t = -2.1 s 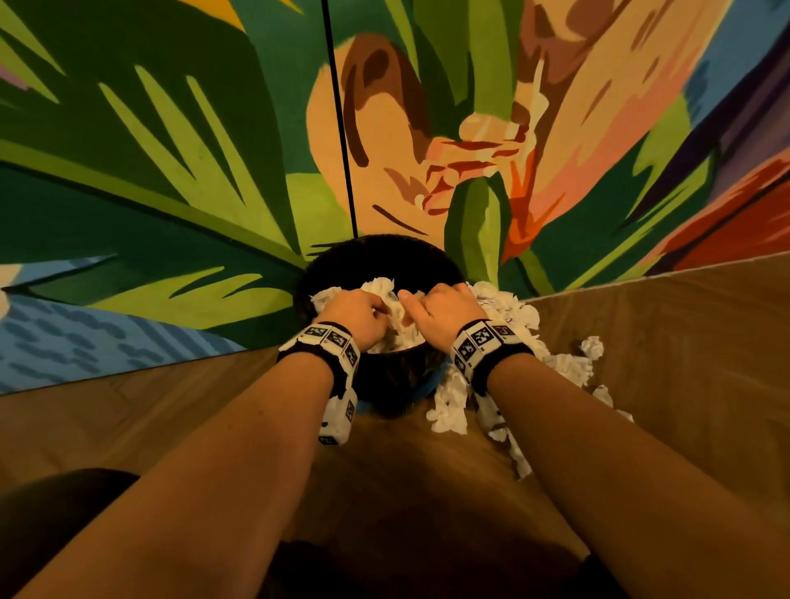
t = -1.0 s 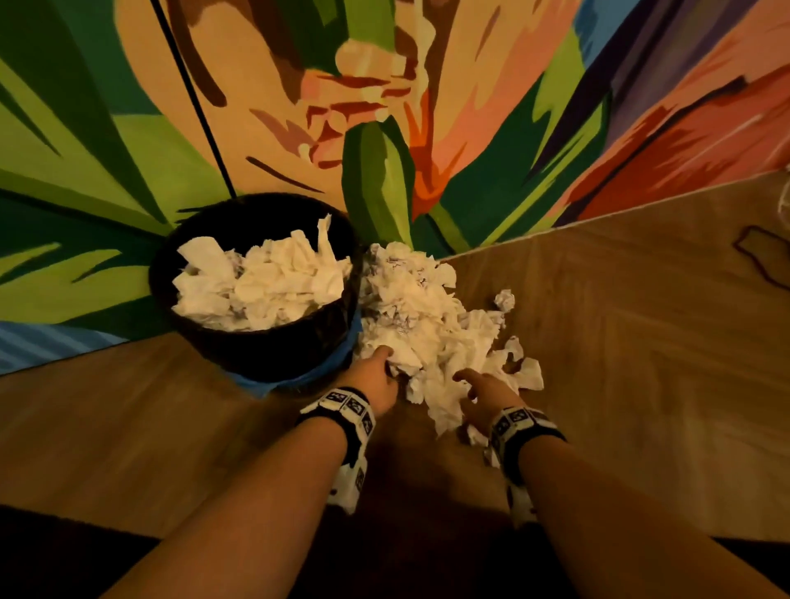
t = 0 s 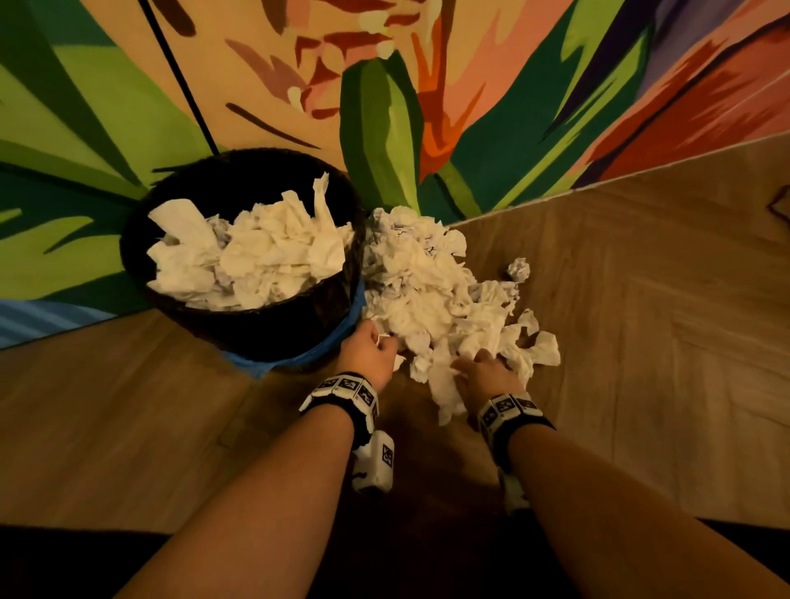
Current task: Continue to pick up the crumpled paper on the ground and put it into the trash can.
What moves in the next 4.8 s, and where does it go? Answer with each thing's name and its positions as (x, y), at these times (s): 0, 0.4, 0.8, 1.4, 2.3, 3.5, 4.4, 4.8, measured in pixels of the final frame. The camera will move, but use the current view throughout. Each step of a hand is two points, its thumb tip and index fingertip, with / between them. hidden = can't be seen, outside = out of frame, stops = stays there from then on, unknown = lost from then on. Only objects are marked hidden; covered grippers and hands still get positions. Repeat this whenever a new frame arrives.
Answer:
crumpled white paper: (385, 341) (377, 360) (398, 366) (411, 388) (240, 46) hidden hidden hidden
crumpled white paper: (447, 388) (453, 383) (439, 384) (428, 379) (365, 135) hidden hidden hidden
crumpled white paper: hidden hidden hidden hidden (452, 459) (452, 459) (458, 427) (445, 398)
left hand: (386, 338)/(375, 346) (367, 375)/(373, 361) (377, 397)/(406, 376) (407, 397)/(407, 381) (289, 82)/(247, 22) (281, 132)/(295, 81) (439, 409)/(442, 392) (449, 398)/(448, 388)
right hand: (456, 376)/(451, 362) (468, 315)/(477, 324) (442, 374)/(426, 361) (427, 388)/(424, 368) (340, 137)/(365, 150) (398, 149)/(373, 132) (477, 443)/(464, 401) (458, 425)/(448, 410)

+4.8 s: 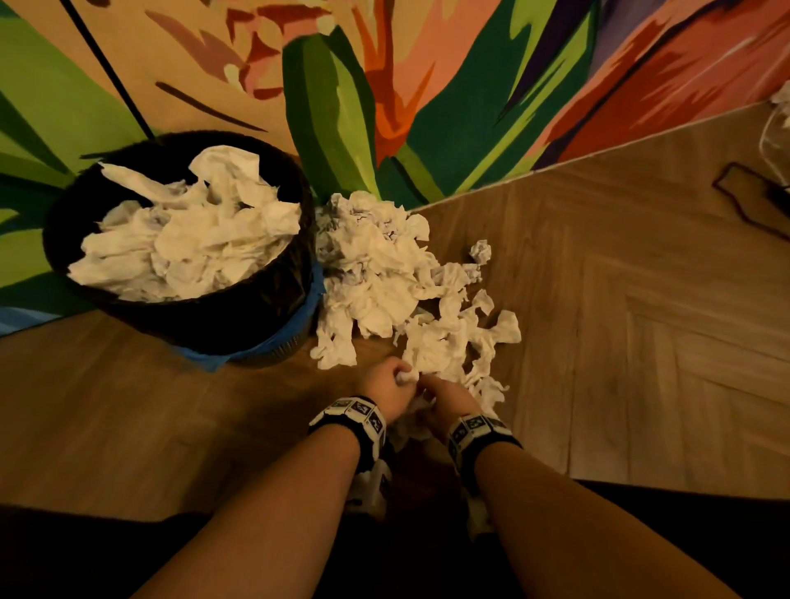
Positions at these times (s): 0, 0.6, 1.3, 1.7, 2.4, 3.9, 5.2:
crumpled white paper: (406, 380) (402, 405) (400, 421) (389, 423) (373, 359) (103, 190) hidden
bunch of crumpled white paper: (444, 350) (438, 345) (454, 365) (450, 364) (445, 351) (223, 188) (221, 196)
left hand: (412, 380)/(411, 371) (381, 374)/(381, 362) (382, 440)/(410, 414) (382, 436)/(386, 423) (373, 365)/(376, 352) (147, 202)/(143, 191) (166, 202)/(157, 188)
right hand: (423, 406)/(413, 392) (446, 325)/(453, 314) (464, 405)/(477, 403) (472, 385)/(477, 382) (458, 328)/(477, 344) (238, 207)/(238, 195) (220, 216)/(204, 227)

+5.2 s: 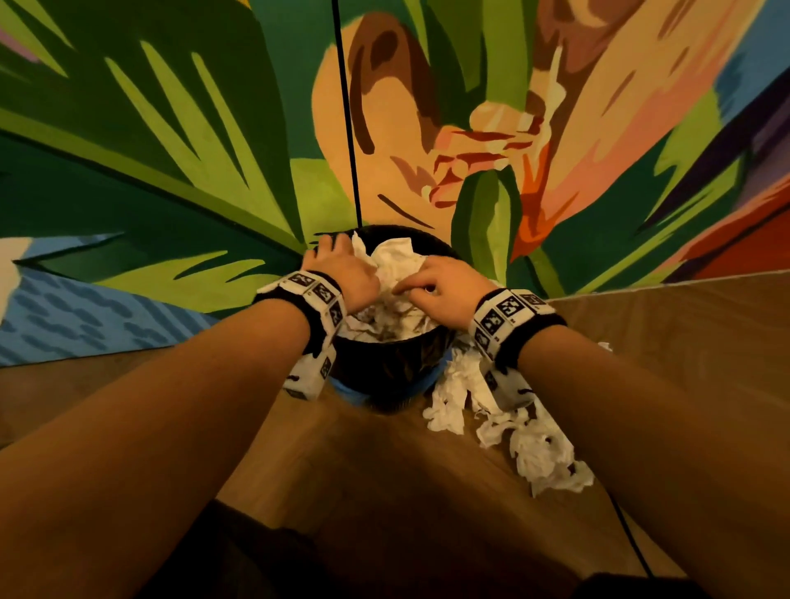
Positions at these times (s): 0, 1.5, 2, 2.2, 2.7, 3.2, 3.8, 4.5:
crumpled white paper: hidden (512, 433) (452, 391) (454, 394) (470, 429) (472, 433) (525, 362) (373, 264)
crumpled white paper: hidden (548, 487) (507, 476) (505, 489) (562, 468) (561, 451) (595, 310) (429, 228)
left hand: (372, 274)/(362, 262) (506, 431)/(509, 421) (465, 393)/(457, 409) (459, 400)/(456, 400) (478, 443)/(471, 432) (478, 444)/(478, 428) (541, 382)/(529, 349) (378, 257)/(369, 259)
right hand: (407, 289)/(392, 295) (535, 416)/(531, 424) (513, 508)/(507, 477) (511, 488)/(502, 477) (584, 470)/(584, 457) (547, 484)/(549, 477) (571, 317)/(573, 314) (424, 217)/(416, 230)

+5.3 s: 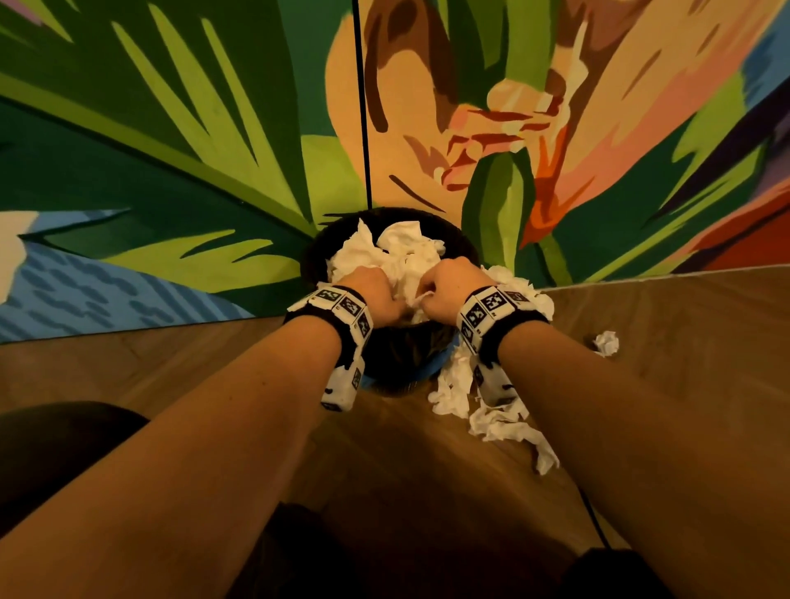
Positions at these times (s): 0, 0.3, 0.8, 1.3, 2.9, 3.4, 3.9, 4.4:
crumpled white paper strip: (500, 426) (500, 426) (500, 426) (545, 440) (479, 449) (459, 405) (525, 200) (375, 213)
twisted white paper piece: (543, 455) (543, 455) (543, 455) (621, 426) (586, 453) (561, 432) (569, 242) (455, 227)
left hand: (402, 299)/(380, 309) (407, 300)/(388, 308) (489, 230)/(460, 256) (523, 432)/(523, 420) (468, 464)/(469, 448) (470, 410)/(470, 416) (529, 189)/(538, 194) (374, 208)/(389, 210)
right hand: (423, 300)/(422, 307) (428, 301)/(421, 312) (502, 251)/(492, 247) (588, 445)/(590, 432) (540, 453)/(544, 457) (555, 427)/(561, 425) (545, 202)/(542, 206) (448, 229)/(440, 210)

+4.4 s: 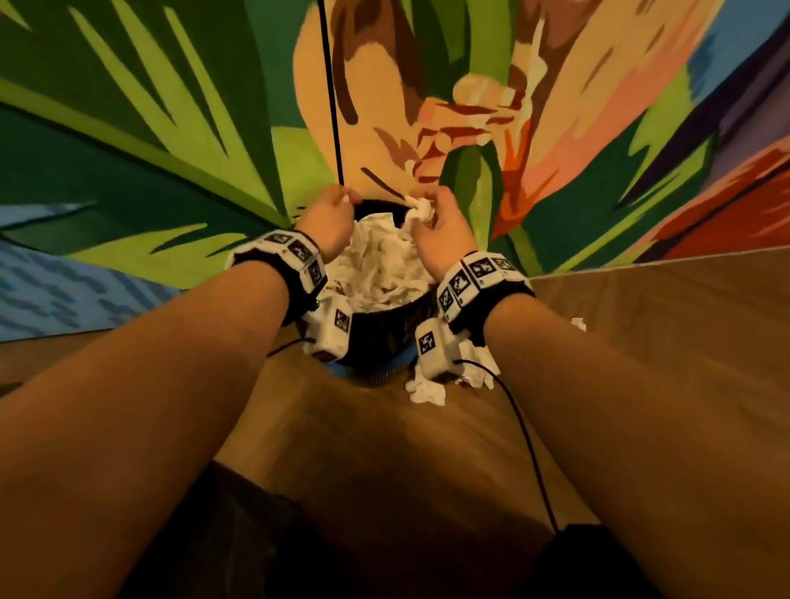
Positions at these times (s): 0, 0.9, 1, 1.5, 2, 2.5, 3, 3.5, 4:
crumpled white paper: hidden hidden hidden hidden hidden hidden (445, 352) (447, 361) (439, 399)
crumpled white paper: hidden hidden hidden hidden hidden hidden (494, 361) (476, 354) (519, 366)
left hand: (345, 198)/(361, 201) (371, 238)/(359, 263) (362, 222)/(355, 235) (359, 286)/(341, 267) (359, 286)/(339, 276) (422, 206)/(421, 204) (451, 390)/(447, 383) (451, 369)/(445, 363) (412, 395)/(421, 400)
right hand: (418, 218)/(409, 200) (472, 246)/(457, 233) (478, 250)/(469, 241) (452, 273)/(453, 268) (396, 275)/(397, 280) (491, 252)/(488, 238) (506, 374)/(502, 370) (469, 343)/(469, 347) (517, 360)/(506, 371)

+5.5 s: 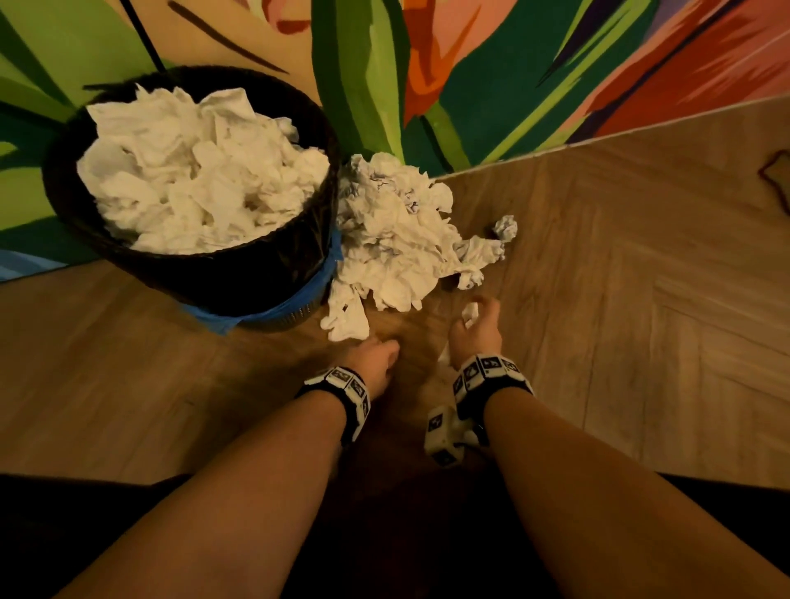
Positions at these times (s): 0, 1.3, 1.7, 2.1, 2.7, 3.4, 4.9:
crumpled white paper: (467, 319) (265, 181) (243, 200) (239, 204) hidden hidden hidden
crumpled white paper strip: (346, 314) (346, 314) (346, 314) (346, 314) (346, 314) (346, 314) (343, 349)
long crumpled white paper: (401, 282) (401, 282) (401, 282) (401, 282) (401, 282) (401, 282) (405, 338)
left hand: (385, 366)/(389, 361) (185, 191)/(181, 167) (222, 215)/(206, 204) (202, 208)/(207, 206) (229, 71)/(275, 63) (355, 364)/(369, 332) (328, 316)/(328, 325)
right hand: (460, 317)/(467, 304) (267, 183)/(258, 185) (255, 214)/(261, 211) (249, 201)/(298, 229) (349, 127)/(316, 117) (410, 306)/(399, 302) (436, 295)/(442, 297)

